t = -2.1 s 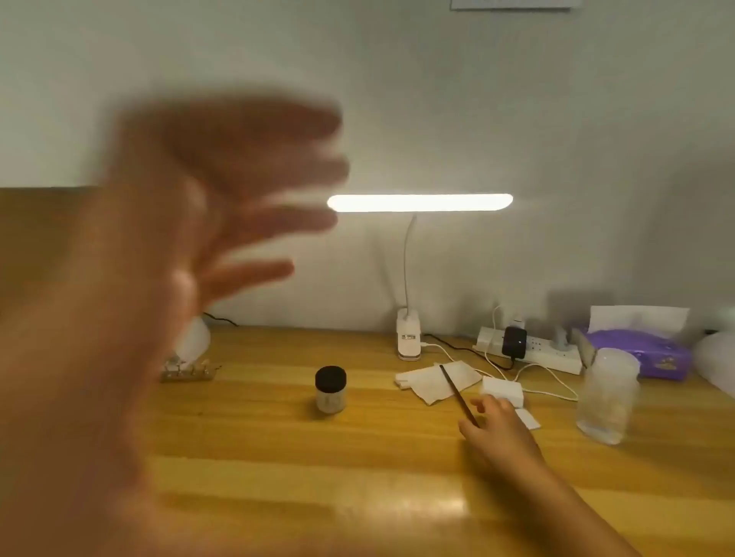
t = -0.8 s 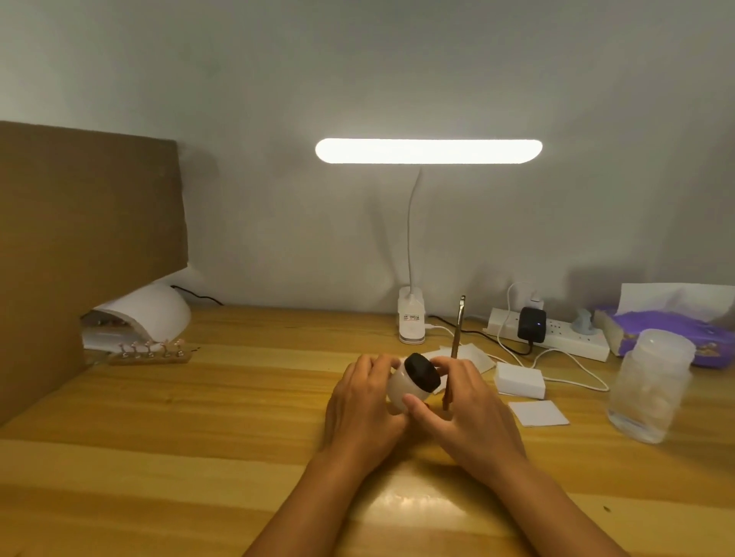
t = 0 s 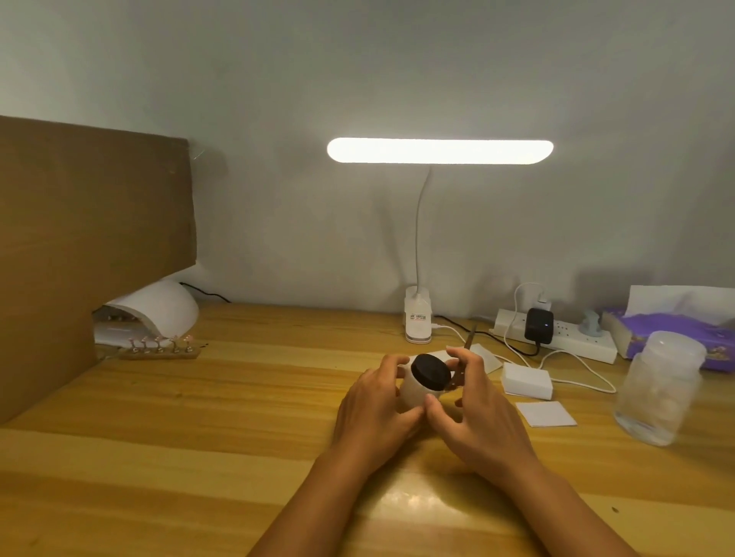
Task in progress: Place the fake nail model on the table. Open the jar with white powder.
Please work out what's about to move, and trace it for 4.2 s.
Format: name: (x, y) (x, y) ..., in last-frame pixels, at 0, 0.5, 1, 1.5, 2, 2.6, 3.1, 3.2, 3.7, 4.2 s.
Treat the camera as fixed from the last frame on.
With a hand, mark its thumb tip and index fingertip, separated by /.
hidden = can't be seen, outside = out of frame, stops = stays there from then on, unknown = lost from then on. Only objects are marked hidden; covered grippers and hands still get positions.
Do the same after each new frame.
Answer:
small frosted powder jar: (420, 388) (388, 380) (373, 367) (373, 367) (373, 367) (373, 367) (373, 367) (373, 367) (373, 367) (378, 371)
black jar lid: (431, 371) (389, 359) (374, 347) (374, 347) (374, 347) (374, 347) (374, 347) (374, 347) (374, 347) (378, 353)
brown nail brush: (469, 345) (456, 363) (459, 363) (454, 367) (447, 363) (480, 370) (490, 378) (492, 379) (497, 385) (485, 388)
wooden fake nail holder: (161, 351) (161, 351) (161, 351) (161, 351) (162, 354) (386, 434) (437, 425) (437, 422) (436, 421) (444, 424)
pink fake nail on metal peg: hidden hidden hidden hidden hidden (416, 421) (473, 416) (474, 414) (472, 409) (465, 410)
left hand: (434, 400)/(412, 354) (398, 380)/(373, 356) (304, 369)/(287, 357) (216, 359)/(123, 357) (200, 355)/(128, 341) (400, 431)/(344, 357) (411, 418)/(399, 400) (412, 417)/(401, 398) (377, 376)/(350, 352) (391, 380)/(360, 344)
right hand: (418, 401)/(444, 347) (422, 408)/(437, 359) (430, 405)/(437, 366) (421, 403)/(429, 365) (415, 399)/(421, 363) (464, 392)/(462, 381) (462, 425)/(469, 391) (460, 430)/(471, 392) (468, 424)/(482, 396) (457, 424)/(469, 400)

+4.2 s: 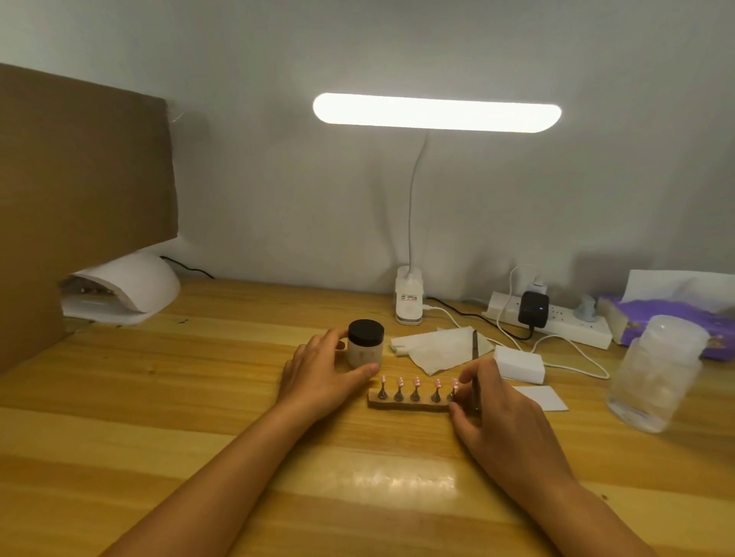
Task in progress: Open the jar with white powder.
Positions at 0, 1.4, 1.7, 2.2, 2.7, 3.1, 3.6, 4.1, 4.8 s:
small frosted powder jar: (364, 351) (396, 337) (424, 351) (436, 360) (441, 367) (437, 361) (351, 327) (348, 346) (348, 350)
black jar lid: (365, 332) (492, 394) (488, 391) (494, 395) stops
brown nail brush: (475, 370) (526, 349) (506, 375) (536, 371) (495, 378) (504, 377) (556, 372) (532, 375) (556, 384)
left hand: (377, 360)/(347, 323) (418, 357)/(389, 321) (442, 378)/(417, 331) (456, 386)/(427, 335) (452, 395)/(429, 344) (456, 389)/(427, 339) (369, 332)/(333, 313) (364, 352)/(322, 320) (426, 401)/(414, 367)
right hand: (444, 407)/(458, 382) (468, 408)/(502, 366) (479, 389)/(496, 354) (535, 367)/(512, 355) (480, 382)/(481, 366) (496, 375)/(485, 360) (530, 352)/(537, 356) (521, 363)/(490, 351) (501, 364)/(511, 374)

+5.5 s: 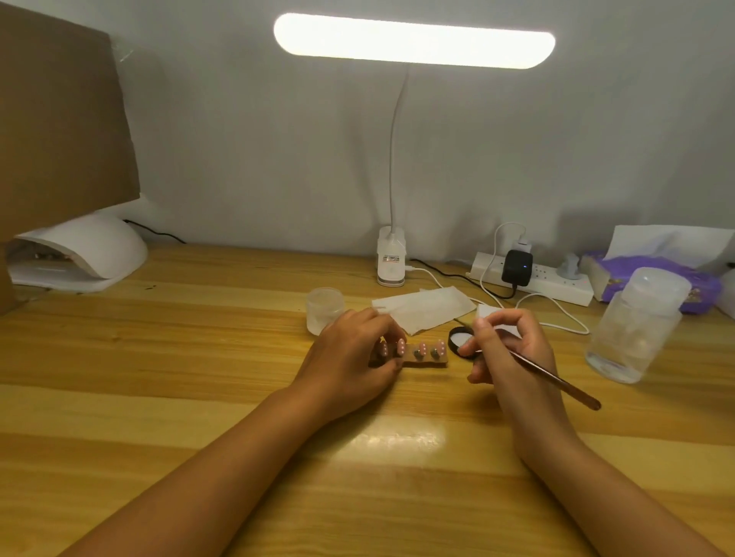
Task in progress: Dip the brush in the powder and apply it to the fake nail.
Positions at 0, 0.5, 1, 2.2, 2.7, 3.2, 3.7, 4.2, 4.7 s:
brown nail brush: (531, 365) (468, 382) (468, 385) (466, 388) (470, 383) (465, 388) (525, 384) (541, 356) (539, 358)
wooden fake nail holder: (408, 357) (412, 361) (415, 366) (422, 359) (398, 345) (427, 344) stops
pink fake nail on metal peg: (439, 350) (446, 354) (448, 354) (441, 359) (450, 357) (435, 359) (427, 363) (435, 362) (434, 363)
left hand: (403, 355)/(405, 342) (410, 357)/(418, 332) (413, 365)/(422, 329) (426, 363)/(430, 338) (436, 371)/(441, 353) (433, 373)/(442, 360) (435, 372)/(433, 363) (436, 371)/(437, 369) (434, 370)/(442, 368)
right hand: (479, 317)/(475, 320) (438, 362)/(456, 330) (435, 360)/(454, 332) (439, 361)/(452, 335) (443, 364)/(459, 334) (433, 361)/(450, 334) (465, 319)/(458, 343) (467, 319)/(468, 332) (462, 339)/(468, 356)

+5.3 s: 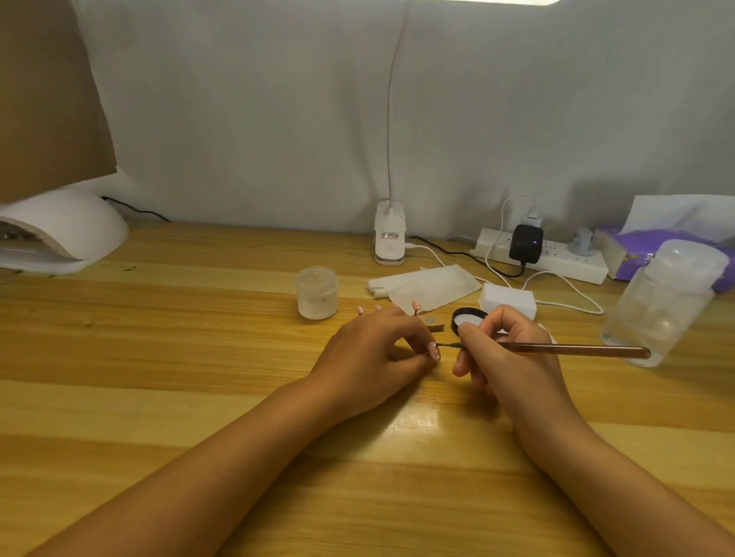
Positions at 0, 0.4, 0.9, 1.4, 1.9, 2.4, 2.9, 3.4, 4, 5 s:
brown nail brush: (544, 348) (539, 353) (549, 350) (540, 350) (542, 356) (536, 350) (549, 353) (531, 359) (537, 352) (550, 347)
right hand: (457, 323)/(465, 340) (453, 333)/(461, 344) (459, 321)/(469, 338) (456, 343)/(467, 349) (459, 307)/(463, 316) (456, 328)/(465, 342) (466, 330)/(484, 337) (443, 332)/(455, 340) (447, 324)/(459, 338) (465, 305)/(462, 319)

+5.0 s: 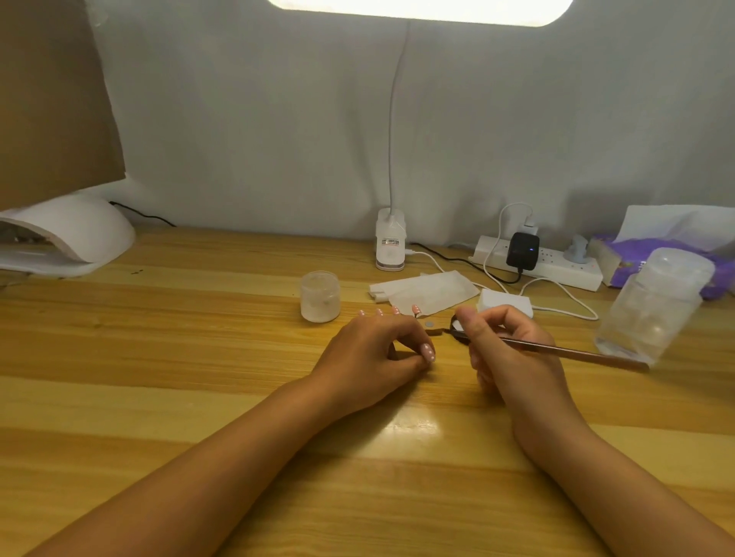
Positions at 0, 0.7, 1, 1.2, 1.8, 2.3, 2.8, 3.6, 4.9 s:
brown nail brush: (544, 349) (528, 352) (530, 351) (536, 351) (539, 350) (531, 351) (527, 354) (550, 352) (508, 355)
left hand: (432, 355)/(437, 355) (434, 357)/(430, 351) (434, 359)/(431, 352) (431, 359)/(432, 353) (434, 357)/(432, 353) (435, 358)/(432, 353) (434, 357)/(433, 351) (442, 353)/(440, 346) (429, 343)/(423, 336)
right hand: (463, 308)/(461, 322) (450, 325)/(460, 341) (452, 341)/(464, 350) (458, 329)/(469, 342) (459, 333)/(472, 343) (453, 342)/(467, 349) (450, 323)/(463, 338) (473, 311)/(480, 333) (460, 313)/(465, 311)

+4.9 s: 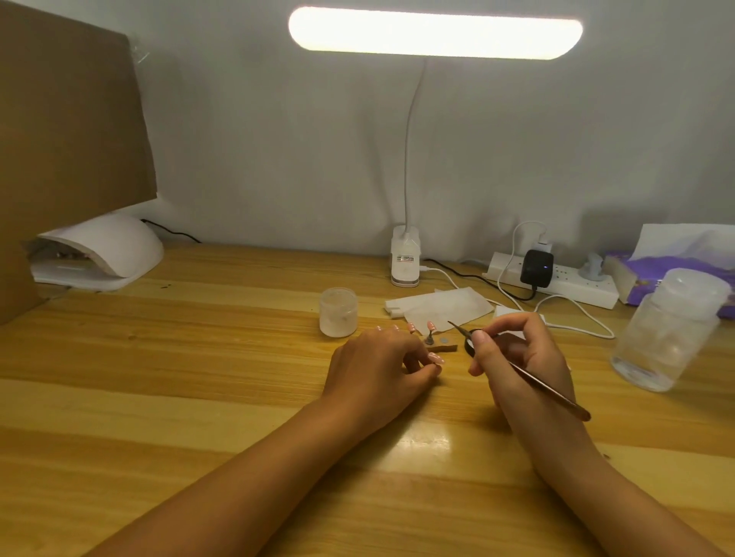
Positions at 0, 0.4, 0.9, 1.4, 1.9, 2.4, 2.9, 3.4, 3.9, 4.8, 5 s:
small frosted powder jar: (338, 312) (338, 312) (338, 312) (337, 310) (422, 338) (436, 347) (313, 306) (317, 311) stops
brown nail brush: (523, 373) (525, 364) (525, 363) (523, 368) (542, 363) (511, 353) (548, 349) (531, 352) (497, 368) (534, 382) (530, 386)
left hand: (445, 359)/(439, 353) (439, 354)/(444, 345) (406, 318)/(394, 325) (360, 318)/(317, 280) (437, 358)/(410, 288) (448, 369)/(429, 287) (330, 316)/(289, 283) (449, 362)/(424, 358) (439, 365)/(437, 360) (436, 366)/(442, 366) (438, 367)/(442, 365)
right hand: (476, 332)/(480, 329) (485, 331)/(484, 328) (490, 328)/(489, 327) (486, 333)/(494, 325) (471, 344)/(482, 340) (454, 343)/(467, 342) (489, 328)/(470, 345) (486, 327)/(482, 320) (451, 345)/(456, 330) (454, 351)/(462, 356) (450, 355)/(459, 359)

